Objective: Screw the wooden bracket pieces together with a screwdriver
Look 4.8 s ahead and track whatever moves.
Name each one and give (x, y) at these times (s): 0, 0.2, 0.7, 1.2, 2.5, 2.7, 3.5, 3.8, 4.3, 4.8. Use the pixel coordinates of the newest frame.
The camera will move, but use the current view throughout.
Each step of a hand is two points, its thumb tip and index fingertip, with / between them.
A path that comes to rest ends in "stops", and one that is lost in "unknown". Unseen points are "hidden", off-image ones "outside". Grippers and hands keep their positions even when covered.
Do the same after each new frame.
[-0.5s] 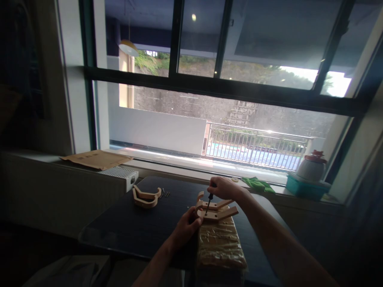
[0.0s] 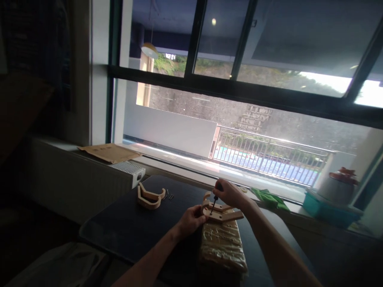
black-handled screwdriver: (215, 198) (216, 194) (215, 193) (218, 191) stops
left hand: (211, 219)/(211, 213) (208, 217)/(211, 207) (209, 217)/(213, 212) (213, 213)/(214, 209) stops
right hand: (214, 191)/(216, 188) (215, 186)/(218, 187) (213, 188)/(214, 188) (215, 184)/(216, 184) (219, 185)/(218, 187) stops

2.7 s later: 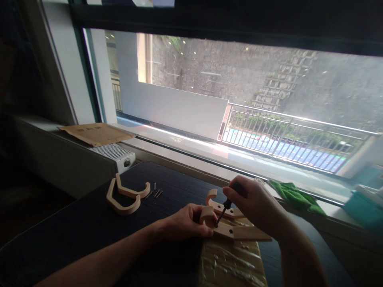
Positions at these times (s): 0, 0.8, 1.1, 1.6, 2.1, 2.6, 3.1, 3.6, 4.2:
right hand: (225, 190)/(228, 195) (224, 191)/(226, 194) (225, 190)/(228, 192) (226, 187)/(229, 190) (226, 186)/(226, 187) (225, 185)/(225, 188) (224, 183)/(225, 188) (225, 182)/(226, 188) (228, 185)/(231, 190)

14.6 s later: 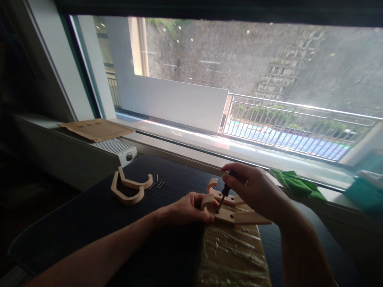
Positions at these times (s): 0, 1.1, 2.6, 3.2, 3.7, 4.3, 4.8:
right hand: (225, 178)/(222, 175) (225, 180)/(223, 178) (226, 177)/(229, 181) (229, 175)/(229, 179) (228, 174)/(231, 180) (228, 175)/(227, 177) (229, 185)/(230, 190)

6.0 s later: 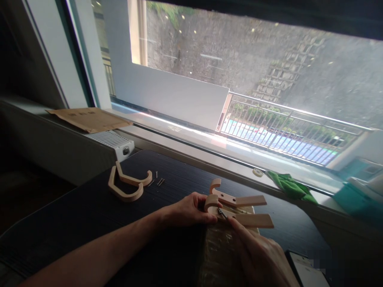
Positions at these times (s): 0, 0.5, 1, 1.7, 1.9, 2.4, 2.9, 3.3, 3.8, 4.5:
black-handled screwdriver: (232, 223) (230, 223) (248, 207) (236, 216) (238, 223) (241, 224) (238, 210) (232, 207) (239, 195) (239, 174)
right hand: (241, 238)/(227, 218) (239, 240)/(227, 218) (253, 214)/(246, 207) (239, 217)/(242, 215) (243, 221)/(246, 221) (249, 219)/(231, 211) (247, 212)/(239, 213) (226, 210)/(237, 209) (234, 194)/(241, 206) (235, 181)/(234, 188)

